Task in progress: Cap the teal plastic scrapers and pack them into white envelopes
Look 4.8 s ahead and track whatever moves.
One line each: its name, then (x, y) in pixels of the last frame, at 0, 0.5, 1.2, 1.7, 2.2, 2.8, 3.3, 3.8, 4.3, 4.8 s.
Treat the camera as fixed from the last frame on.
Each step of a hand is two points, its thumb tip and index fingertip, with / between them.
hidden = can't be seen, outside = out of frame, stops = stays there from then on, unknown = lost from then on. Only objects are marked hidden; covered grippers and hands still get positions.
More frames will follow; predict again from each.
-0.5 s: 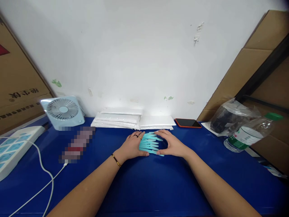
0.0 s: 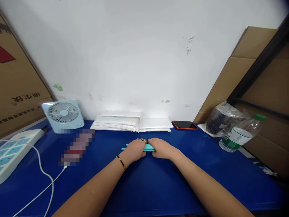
white padded envelope: (155, 123) (155, 123) (155, 123) (163, 122) (180, 129) (148, 131) (129, 140) (141, 153) (153, 155) (158, 146)
bunch of teal plastic scrapers: (147, 147) (149, 145) (182, 136) (203, 136) (206, 136) (187, 147) (166, 175) (172, 167) (184, 174) (192, 139)
left hand: (145, 152)/(146, 148) (156, 143)/(156, 141) (177, 146)/(175, 133) (164, 129)/(163, 119) (180, 120)/(179, 117) (141, 127)/(136, 120) (135, 142)/(149, 133) (161, 181)/(167, 183) (145, 162)/(155, 144) (151, 152)/(157, 139)
right hand: (154, 152)/(150, 148) (144, 137)/(140, 129) (173, 132)/(172, 132) (192, 129)/(192, 130) (193, 134)/(190, 126) (177, 142)/(174, 139) (160, 168)/(155, 160) (167, 165)/(162, 159) (179, 166)/(173, 159) (188, 128)/(182, 129)

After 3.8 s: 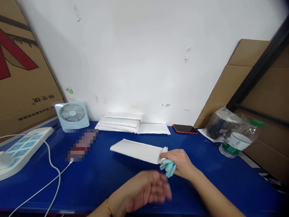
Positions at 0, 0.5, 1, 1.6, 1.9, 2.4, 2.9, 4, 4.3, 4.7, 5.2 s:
white padded envelope: (139, 151) (150, 153) (155, 145) (149, 136) (147, 136) (157, 138) (159, 126) (147, 120) (144, 124) (146, 123) (136, 130)
bunch of teal plastic scrapers: (168, 166) (179, 173) (187, 140) hidden hidden hidden hidden hidden hidden (164, 146) (162, 146)
left hand: (156, 176)/(162, 179) (143, 161)/(154, 145) (149, 152)/(156, 139) (155, 141)/(158, 130) (150, 138)/(154, 128) (151, 138)/(154, 132) (144, 137)/(141, 133) (135, 125)/(142, 121) (148, 120)/(139, 108) (155, 121)/(145, 106) (140, 126)/(132, 113)
right hand: (164, 165)/(159, 159) (175, 166)/(169, 158) (184, 130)/(178, 130) (160, 122)/(156, 113) (161, 124)/(161, 109) (167, 125)/(171, 129) (172, 124)/(171, 127) (171, 120)/(169, 119) (165, 134)/(161, 134) (161, 135)/(160, 139) (170, 135)/(171, 142)

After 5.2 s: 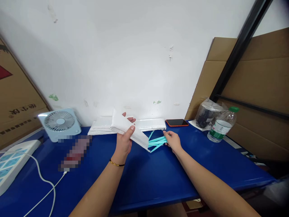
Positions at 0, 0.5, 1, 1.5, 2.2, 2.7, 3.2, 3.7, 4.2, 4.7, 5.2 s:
white padded envelope: (130, 130) (130, 123) (135, 129) (118, 123) (123, 132) (124, 136) (114, 132) (113, 151) (113, 149) (114, 147) (112, 145)
bunch of teal plastic scrapers: (157, 142) (152, 148) (153, 149) (153, 149) (153, 149) (153, 149) (154, 150) (152, 147) (150, 147) (152, 143) (150, 138)
left hand: (133, 126)/(124, 114) (137, 118)/(132, 105) (140, 120)/(135, 109) (120, 115)/(116, 105) (115, 122)/(115, 117) (107, 127)/(113, 122) (97, 131)/(102, 126) (107, 158)/(106, 154) (123, 156)/(126, 144) (122, 152)/(128, 147) (137, 141)/(140, 134)
right hand: (163, 131)/(165, 137) (158, 135)/(160, 139) (158, 135)/(159, 139) (158, 136)/(158, 139) (158, 136)/(158, 139) (158, 136)/(157, 137) (162, 151)/(157, 138) (161, 157)/(151, 136) (157, 152)/(151, 138) (160, 146)/(156, 139) (156, 135)/(153, 132)

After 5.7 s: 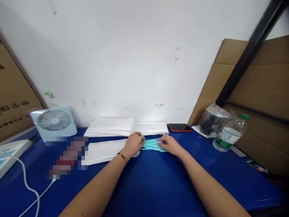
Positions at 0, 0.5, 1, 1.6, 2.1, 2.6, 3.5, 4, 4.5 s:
teal plastic scraper: hidden (151, 161) (150, 165) (146, 166) stops
clear plastic cap: hidden (160, 161) (168, 179) stops
teal plastic scraper: hidden hidden hidden (153, 148) (150, 159) (148, 160) (148, 160) (148, 160) hidden
teal plastic scraper: hidden hidden hidden hidden hidden (150, 148) (152, 154) (151, 156) (149, 160)
left hand: (145, 142)/(145, 142) (146, 159)/(145, 162) (143, 163)/(143, 163) (128, 157)/(131, 145) (144, 158)/(145, 161) (141, 157)/(142, 156) (143, 156)/(144, 153) (146, 156)/(147, 157) (143, 159)/(144, 158)
right hand: (159, 145)/(159, 144) (162, 163)/(164, 166) (165, 152)/(165, 150) (165, 150)/(165, 150) (159, 159)/(160, 159) (160, 147)/(160, 147) (168, 153)/(168, 153) (161, 155)/(162, 156) (164, 145)/(164, 146)

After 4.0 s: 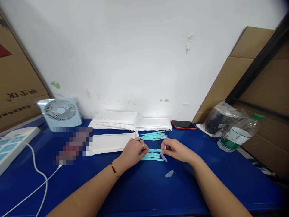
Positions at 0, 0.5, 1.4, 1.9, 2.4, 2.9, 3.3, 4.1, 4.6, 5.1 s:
bunch of teal plastic scrapers: (153, 136) (153, 136) (153, 136) (153, 136) (153, 136) (153, 136) (153, 136) (153, 136) (153, 136) (151, 159)
teal plastic scraper: hidden hidden (156, 140) (154, 153) (152, 150) (153, 154) hidden hidden hidden hidden
teal plastic scraper: hidden hidden hidden (150, 141) (150, 141) (151, 142) (153, 154) (152, 153) hidden hidden
clear plastic cap: hidden hidden hidden hidden hidden (159, 145) (162, 153) (164, 151) hidden hidden
teal plastic scraper: hidden hidden hidden hidden hidden hidden hidden (153, 141) (153, 153) (152, 153)
clear plastic cap: hidden hidden hidden hidden hidden hidden hidden (164, 141) (161, 151) (164, 149)
left hand: (148, 150)/(149, 151) (145, 153)/(146, 152) (145, 151)/(146, 149) (150, 152)/(148, 149) (145, 151)/(142, 154) (146, 154)/(150, 148) (149, 151)/(148, 150) (147, 148)/(148, 138) (149, 152)/(147, 153) (153, 166)/(154, 152)
right hand: (164, 150)/(164, 151) (166, 141)/(166, 141) (169, 142)/(168, 143) (164, 154)/(162, 155) (169, 151)/(168, 152) (159, 145)/(160, 145) (163, 154)/(164, 153) (163, 142)/(163, 143) (160, 152)/(161, 153) (164, 138)/(164, 137)

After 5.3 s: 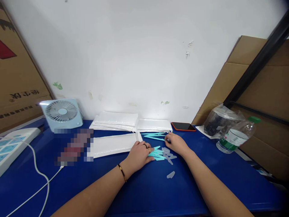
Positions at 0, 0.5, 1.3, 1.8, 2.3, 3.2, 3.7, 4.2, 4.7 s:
bunch of teal plastic scrapers: (156, 154) (155, 151) (155, 151) (155, 151) (157, 150) (156, 148) (154, 146) stops
teal plastic scraper: (156, 138) (155, 147) (155, 145) hidden hidden hidden hidden hidden hidden
clear plastic cap: (166, 140) (163, 146) (165, 148) hidden hidden hidden hidden hidden hidden
teal plastic scraper: hidden hidden (157, 134) (155, 144) (157, 145) hidden hidden hidden hidden
clear plastic cap: hidden hidden hidden hidden hidden (162, 132) (168, 137) (168, 134) (166, 136)
left hand: (155, 159)/(156, 150) (152, 146)/(152, 141) (148, 143)/(152, 143) (149, 143)/(147, 146) (156, 157)/(158, 146) (154, 153)/(154, 147) (152, 146)/(154, 135) (147, 141)/(145, 144) (145, 140)/(146, 141)
right hand: (166, 141)/(165, 141) (164, 145)/(163, 146) (167, 139)/(166, 140) (165, 141)/(164, 143) (164, 136)/(162, 137) (165, 135)/(162, 133) (168, 136)/(168, 137) stops

